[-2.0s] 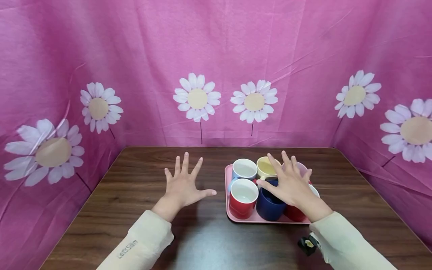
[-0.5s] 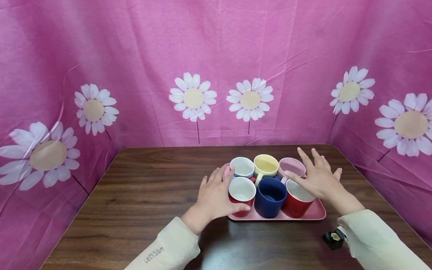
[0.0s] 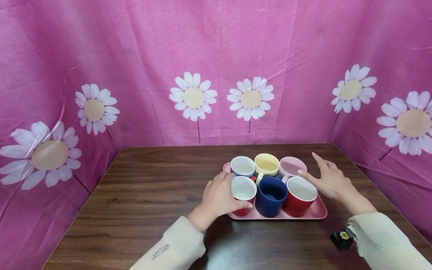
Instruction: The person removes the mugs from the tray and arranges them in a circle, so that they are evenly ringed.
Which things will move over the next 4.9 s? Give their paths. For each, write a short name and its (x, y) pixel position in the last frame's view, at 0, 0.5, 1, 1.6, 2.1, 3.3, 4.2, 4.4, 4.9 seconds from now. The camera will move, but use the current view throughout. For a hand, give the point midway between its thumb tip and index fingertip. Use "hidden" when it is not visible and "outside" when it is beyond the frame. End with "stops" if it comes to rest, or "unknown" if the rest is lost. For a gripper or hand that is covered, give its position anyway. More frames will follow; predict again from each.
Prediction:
red mug with white interior: (243, 196) (243, 195) (243, 195) (243, 195) (242, 187) (200, 174) (181, 165) (179, 164) (177, 163)
left hand: (248, 193) (249, 191) (250, 191) (249, 192) (248, 182) (203, 169) (183, 159) (181, 158) (178, 158)
right hand: (314, 163) (324, 174) (325, 188) (324, 196) stops

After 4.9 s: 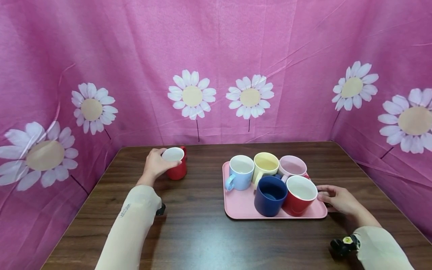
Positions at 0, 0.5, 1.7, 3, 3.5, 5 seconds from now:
dark blue mug: (271, 196) (271, 196) (271, 196) (271, 195) (271, 195) (259, 177)
left hand: (176, 158) (176, 152) (242, 169) (278, 189) (280, 191) (266, 172)

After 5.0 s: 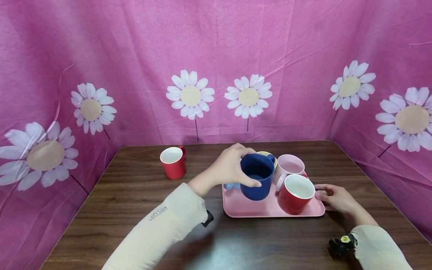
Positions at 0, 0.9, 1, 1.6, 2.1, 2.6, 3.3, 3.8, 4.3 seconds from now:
dark blue mug: (257, 176) (194, 154) (187, 154) (148, 153) (139, 162) (144, 170) (149, 173) stops
left hand: (264, 171) (197, 148) (189, 147) (147, 144) (138, 154) (142, 163) (148, 167) stops

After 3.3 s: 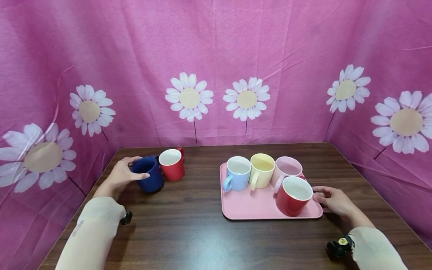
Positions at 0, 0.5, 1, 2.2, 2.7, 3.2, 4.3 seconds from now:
left hand: (147, 168) (149, 169) (149, 168) (187, 137) (230, 139) (263, 152) (303, 191)

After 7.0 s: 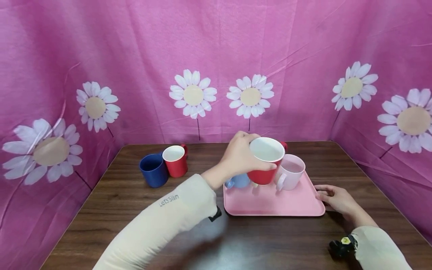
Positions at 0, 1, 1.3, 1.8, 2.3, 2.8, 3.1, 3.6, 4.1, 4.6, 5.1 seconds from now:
red mug with white interior: (265, 160) (209, 153) (203, 163) (200, 173) (198, 171) (197, 167) (196, 166) stops
left hand: (273, 153) (213, 146) (207, 156) (203, 167) (201, 166) (199, 163) (198, 162) (198, 161) (202, 152) (223, 160) (231, 174)

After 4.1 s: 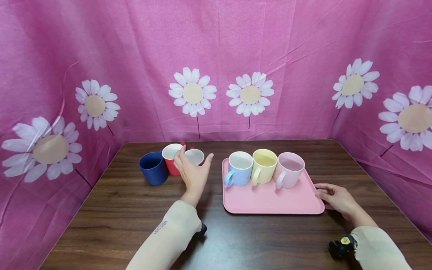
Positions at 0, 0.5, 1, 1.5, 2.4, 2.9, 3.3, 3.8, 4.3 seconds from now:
light blue mug: (240, 168) (240, 168) (240, 168) (240, 168) (238, 168) (235, 172) (227, 178) (205, 191) (182, 191)
left hand: (201, 150) (222, 158) (230, 172) (235, 180) (231, 178) (223, 179) (211, 184) (187, 196) (163, 199)

